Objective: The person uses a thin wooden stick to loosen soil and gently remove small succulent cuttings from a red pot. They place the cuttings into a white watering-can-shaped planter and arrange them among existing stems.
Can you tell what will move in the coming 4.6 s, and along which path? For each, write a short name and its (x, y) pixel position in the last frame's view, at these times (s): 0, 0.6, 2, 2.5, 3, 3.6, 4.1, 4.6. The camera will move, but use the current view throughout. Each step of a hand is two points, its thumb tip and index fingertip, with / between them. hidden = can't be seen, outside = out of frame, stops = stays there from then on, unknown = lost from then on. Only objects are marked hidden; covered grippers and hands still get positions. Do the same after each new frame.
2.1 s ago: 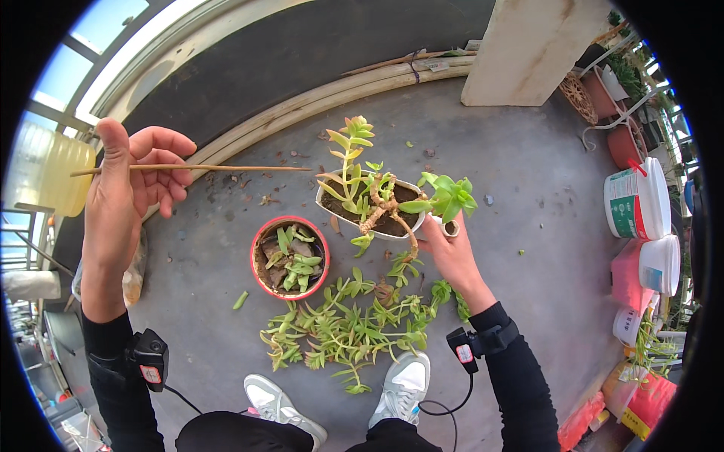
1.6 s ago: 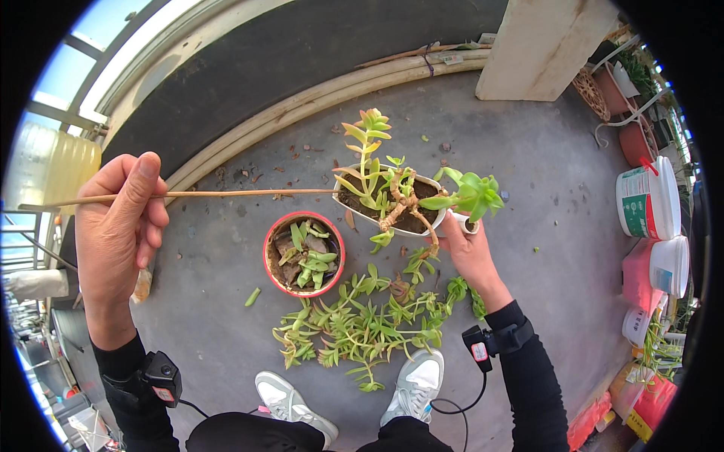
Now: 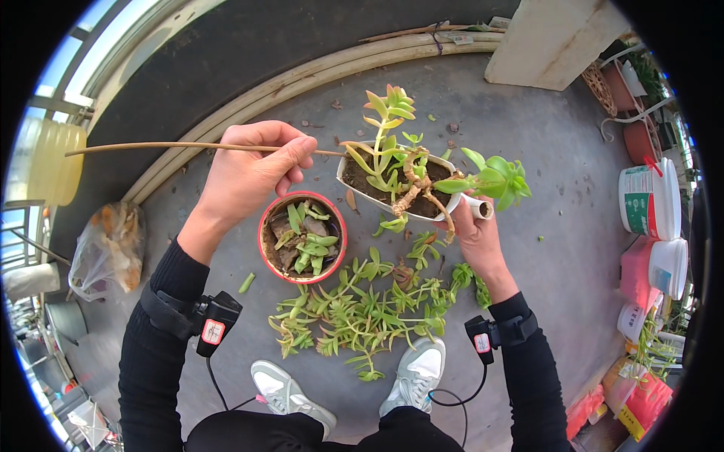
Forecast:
thin wooden stick: (209, 145) (227, 152) (251, 283) (233, 250) (191, 215) (191, 203) (213, 249) (211, 228)
left hand: (321, 140)/(322, 149) (321, 153)/(320, 161) (378, 211)/(375, 207) (343, 188)/(338, 185) (316, 161)/(307, 163) (327, 152)/(319, 155) (323, 186)/(316, 185) (377, 157)/(362, 160)
right hand: (455, 196)/(457, 178) (455, 194)/(457, 174) (453, 197)/(450, 188) (450, 200)/(454, 185) (450, 199)/(455, 186) (451, 199)/(456, 184) (450, 200)/(456, 186) (421, 244)/(442, 224)

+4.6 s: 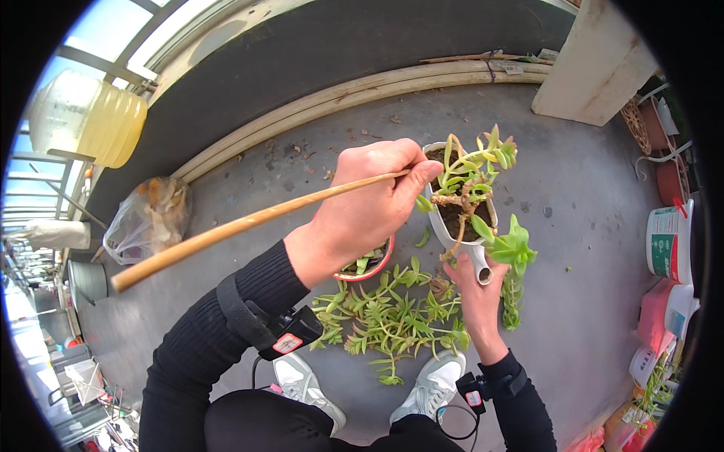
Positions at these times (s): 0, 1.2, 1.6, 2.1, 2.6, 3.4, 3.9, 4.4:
thin wooden stick: (277, 210) (343, 233) (361, 236) (337, 260) (308, 224) (299, 163) (310, 187) (312, 217)
white watering-can-shaped planter with succulents: (459, 201) (439, 195) (434, 193) (457, 200) (458, 202) (455, 210) (486, 212) (468, 213)
left hand: (437, 170)/(422, 172) (426, 201)/(413, 208) (440, 194)/(427, 199) (447, 195)/(436, 202) (432, 204)/(421, 209) (433, 188)/(416, 199) (400, 191)/(396, 204) (416, 214)/(413, 214)
right hand: (459, 258)/(480, 242) (415, 259)/(400, 247) (409, 245)/(392, 236) (422, 253)/(408, 245) (429, 255)/(413, 249) (398, 238)/(380, 226) (561, 224)/(545, 210) (526, 183)/(501, 179)

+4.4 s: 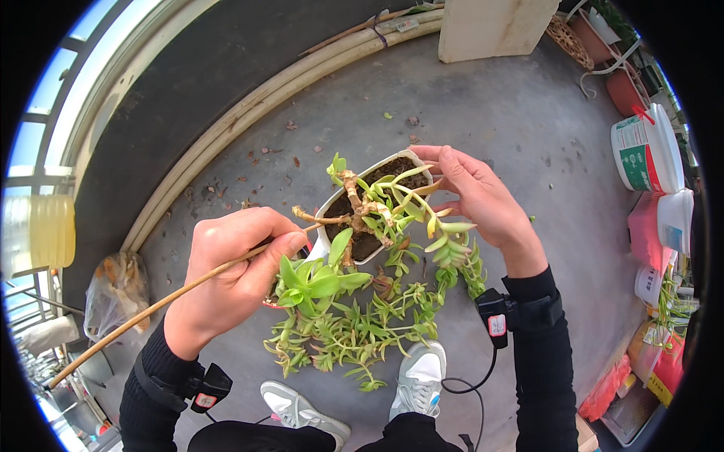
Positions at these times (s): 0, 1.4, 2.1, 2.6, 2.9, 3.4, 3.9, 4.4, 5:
thin wooden stick: (190, 286) (186, 182) (244, 335) (208, 276) (212, 310) (257, 350) (222, 253) (216, 292) (205, 258)
left hand: (295, 241)/(293, 241) (288, 183)/(277, 202) (259, 401)/(233, 357) (336, 246)/(333, 246) (316, 243)/(314, 243) (334, 251)/(329, 253) (329, 230)/(335, 240) (312, 245)/(317, 243) (315, 232)/(322, 234)
right hand: (434, 150)/(407, 154) (438, 193)/(426, 186) (447, 217)/(439, 204) (448, 217)/(440, 204) (447, 222)/(442, 208) (443, 227)/(440, 214) (444, 223)/(440, 209) (438, 232)/(437, 218) (437, 236)/(437, 220)

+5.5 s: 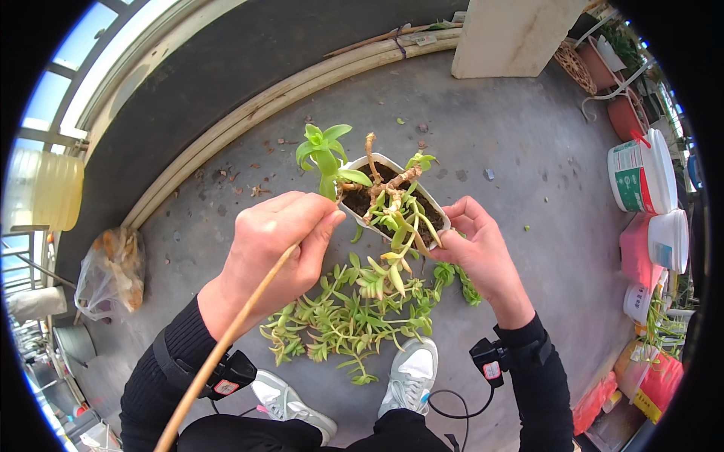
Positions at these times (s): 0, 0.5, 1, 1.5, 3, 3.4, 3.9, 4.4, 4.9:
thin wooden stick: (240, 316) (270, 318) (199, 228) (248, 322) (187, 302) (176, 280) (167, 250) (178, 258) (197, 284)
left hand: (336, 213)/(332, 214) (337, 232)/(338, 221) (342, 209)/(335, 219) (355, 252)/(343, 255) (271, 261)/(264, 256) (274, 246)/(280, 245) (296, 238)/(291, 239) (306, 236)/(293, 243) (298, 245)/(298, 241)
right hand: (440, 230)/(440, 218) (439, 233)/(439, 219) (439, 229)/(438, 216) (450, 211)/(441, 198) (449, 163)/(434, 150) (449, 161)/(434, 150) (447, 161)/(432, 151) stops

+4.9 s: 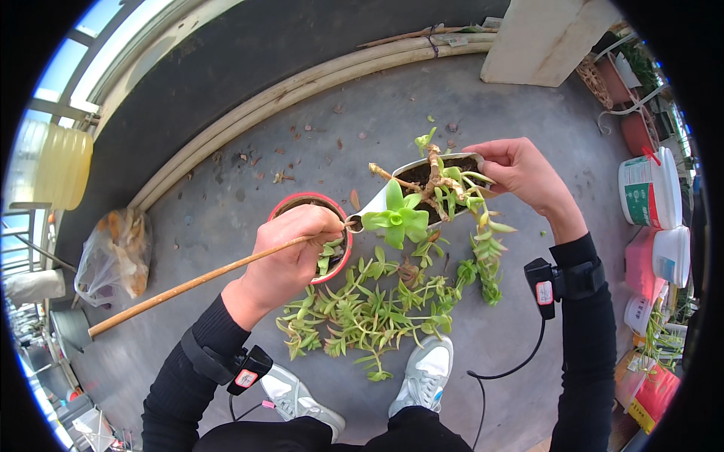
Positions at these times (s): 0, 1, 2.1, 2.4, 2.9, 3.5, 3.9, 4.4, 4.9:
thin wooden stick: (221, 271) (257, 323) (230, 282) (234, 278) (244, 319) (202, 227) (213, 186) (222, 181) (287, 117)
left hand: (335, 234)/(337, 230) (337, 243)/(344, 241) (330, 225)/(333, 222) (342, 220)/(343, 217) (342, 226)/(343, 228) (320, 216)/(320, 213) (329, 210)/(325, 211) (326, 211)/(329, 212) (337, 218)/(341, 215)
right hand: (482, 162)/(462, 154) (483, 168)/(464, 158) (487, 188)/(456, 170) (487, 191)/(453, 172) (488, 192)/(457, 173) (490, 194)/(459, 171) (489, 191)/(461, 170) (495, 190)/(466, 170) (494, 193)/(464, 171)

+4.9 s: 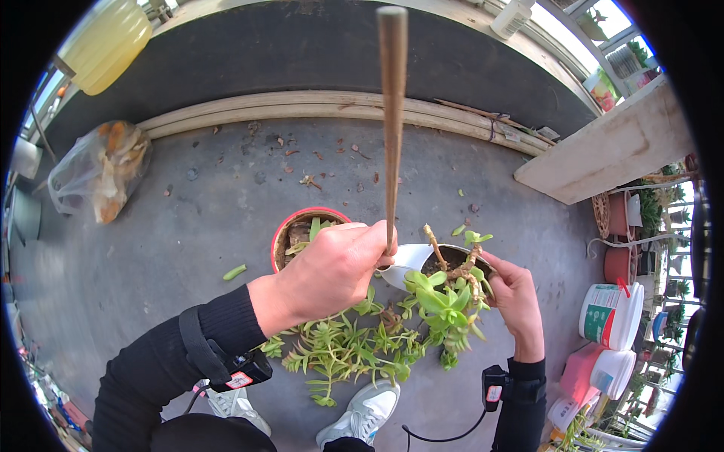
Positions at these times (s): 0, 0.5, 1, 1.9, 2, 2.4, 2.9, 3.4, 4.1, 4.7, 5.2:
thin wooden stick: (393, 147) (273, 174) (188, 186) (248, 216) (275, 236) (305, 249) (324, 259) stops
long-stemmed succulent cutting: hidden hidden hidden hidden hidden (339, 308) (353, 345) (313, 326) (312, 298) (331, 269) (330, 267)
left hand: (375, 255)/(386, 255) (363, 255)/(369, 254) (263, 205)/(260, 207) (260, 235)/(256, 228) (279, 252)/(274, 241) (293, 282)/(284, 258) (324, 346)/(351, 306) (293, 324)/(318, 325) (254, 186)/(322, 262) (326, 292)/(337, 242) (330, 274)/(339, 252)
right hand: (492, 280)/(476, 252) (491, 272)/(477, 244) (544, 278)/(538, 259) (374, 347)/(374, 341) (375, 337)/(375, 328) (369, 303)/(359, 290) (376, 345)/(380, 339) (387, 316)/(376, 321) (345, 322)/(337, 312) (356, 303)/(338, 296) (351, 295)/(330, 280)

